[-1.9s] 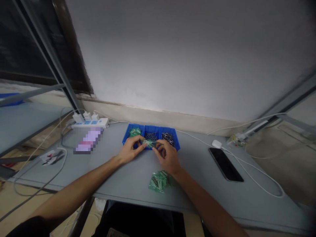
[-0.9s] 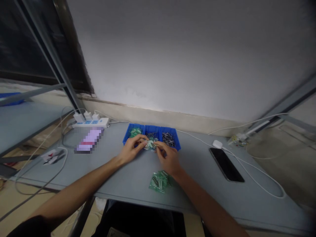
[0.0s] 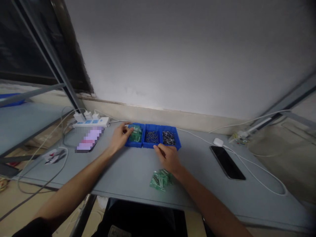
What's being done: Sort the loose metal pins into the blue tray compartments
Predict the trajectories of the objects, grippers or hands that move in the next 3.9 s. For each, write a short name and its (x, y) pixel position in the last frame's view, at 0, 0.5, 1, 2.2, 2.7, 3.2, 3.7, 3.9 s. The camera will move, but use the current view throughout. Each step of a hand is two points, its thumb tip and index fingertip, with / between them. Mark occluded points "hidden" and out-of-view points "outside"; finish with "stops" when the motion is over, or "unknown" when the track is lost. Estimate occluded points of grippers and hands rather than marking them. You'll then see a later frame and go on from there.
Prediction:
small bag of green parts: (158, 182) (158, 182) (158, 182) (157, 150) (150, 138) (152, 141) (149, 145) (148, 147)
left hand: (133, 128)/(133, 124) (135, 134)/(135, 135) (139, 136)/(142, 131) (149, 152)/(153, 151) (143, 138)/(142, 138) (148, 143)/(147, 142) (151, 151)/(149, 152) (150, 152)/(146, 154)
right hand: (155, 147)/(161, 157) (151, 156)/(155, 161) (154, 178)/(158, 173) (159, 141)/(161, 146) (155, 147)/(154, 147) (155, 143)/(156, 142) (151, 149)/(153, 148) (150, 150)/(152, 152)

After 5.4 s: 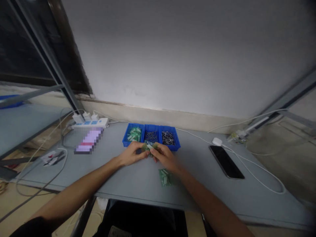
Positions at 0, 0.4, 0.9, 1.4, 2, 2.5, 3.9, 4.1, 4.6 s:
small bag of green parts: (149, 148) (150, 147) (150, 146) (150, 143) (139, 122) (136, 130) (135, 132) stops
small bag of green parts: (165, 177) (165, 177) (165, 177) (165, 177) (165, 177) (165, 177) (153, 146) (152, 143) (153, 142)
left hand: (150, 152)/(149, 156) (151, 152)/(147, 157) (150, 149)/(147, 155) (149, 148)/(144, 155) (137, 122)/(136, 125) (137, 128)/(140, 125) (150, 148)/(154, 146) (153, 147)/(152, 139) (148, 143)/(155, 141)
right hand: (150, 149)/(152, 154) (150, 150)/(151, 155) (156, 147)/(153, 144) (157, 148)/(152, 146) (159, 142)/(157, 139) (161, 140)/(159, 143) (154, 152)/(153, 144) (156, 143)/(155, 141) (159, 144)/(157, 138)

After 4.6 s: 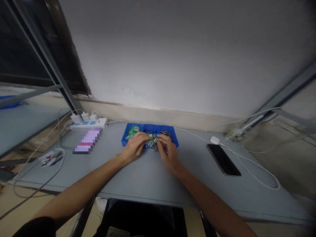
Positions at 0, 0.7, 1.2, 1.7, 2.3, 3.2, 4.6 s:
small bag of green parts: (152, 140) (134, 131) (135, 132) (134, 129) stops
blue plastic bin: (151, 130) (151, 130) (151, 130) (151, 136) (154, 155) (151, 160) (145, 158)
blue plastic bin: (168, 134) (168, 134) (168, 134) (168, 137) (176, 157) (175, 161) (169, 159)
left hand: (147, 142)/(153, 139) (134, 128)/(134, 124) (133, 130)/(134, 130) (145, 144)/(145, 144) (148, 171)/(150, 168) (135, 146)/(137, 139) (134, 175)/(143, 141)
right hand: (158, 142)/(156, 136) (156, 142)/(161, 150) (166, 134)/(167, 138) (171, 152)/(174, 124) (182, 178)/(181, 141) (179, 182)/(179, 145) (174, 180)/(176, 143)

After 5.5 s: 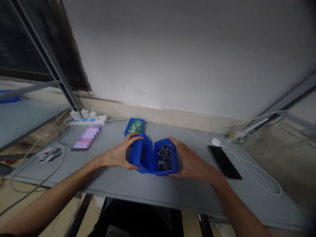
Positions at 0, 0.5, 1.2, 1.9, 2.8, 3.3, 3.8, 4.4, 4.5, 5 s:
blue plastic bin: (142, 154) (142, 152) (142, 153) hidden (141, 153) (136, 152) (136, 154) (114, 155) (114, 155) (125, 146)
blue plastic bin: (165, 157) (160, 155) (159, 154) (161, 154) (163, 154) (165, 154) (164, 154) (183, 159) (183, 158) (177, 148)
left hand: (136, 170)/(144, 139) (139, 169)/(148, 138) (142, 174)/(150, 140) unknown
right hand: (169, 178)/(168, 137) (160, 174)/(156, 133) (158, 176)/(165, 135) (159, 174)/(164, 134) (162, 174)/(166, 134) (163, 173)/(167, 134) (164, 174)/(164, 136) (188, 177)/(192, 145) (189, 175)/(188, 150) (185, 158)/(183, 156)

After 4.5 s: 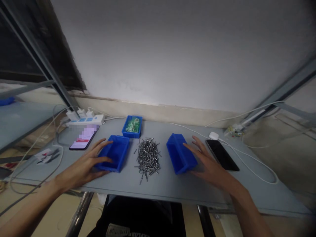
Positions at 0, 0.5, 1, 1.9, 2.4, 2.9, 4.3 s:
blue plastic bin: (113, 153) (122, 144) (128, 109) (128, 118) (129, 119) (148, 118) (148, 129)
blue plastic bin: (181, 153) (175, 144) (152, 124) (157, 125) (157, 125) (161, 123) (165, 127)
left hand: (107, 169)/(113, 163) (112, 160)/(114, 156) (124, 127)/(122, 126) (125, 133)/(124, 131) (127, 134)/(126, 131) (146, 128)/(145, 126) (137, 137)/(141, 131)
right hand: (188, 170)/(186, 145) (184, 153)/(182, 152) (150, 130)/(154, 131) (144, 139)/(142, 138) (147, 144)/(143, 144) (159, 132)/(157, 129) (158, 138)/(159, 127)

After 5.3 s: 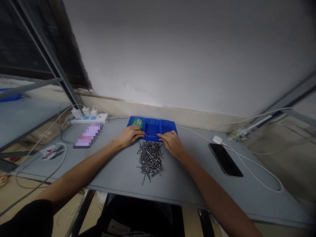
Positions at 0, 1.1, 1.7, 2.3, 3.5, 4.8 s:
left hand: (144, 136)/(146, 135) (147, 186)/(155, 151) (152, 173)/(159, 148) (148, 143)/(152, 140) (147, 149)/(148, 149) (147, 148)/(148, 149)
right hand: (159, 138)/(156, 135) (158, 176)/(156, 151) (153, 166)/(156, 150) (165, 164)/(166, 164) (151, 147)/(147, 148) (152, 146)/(150, 149)

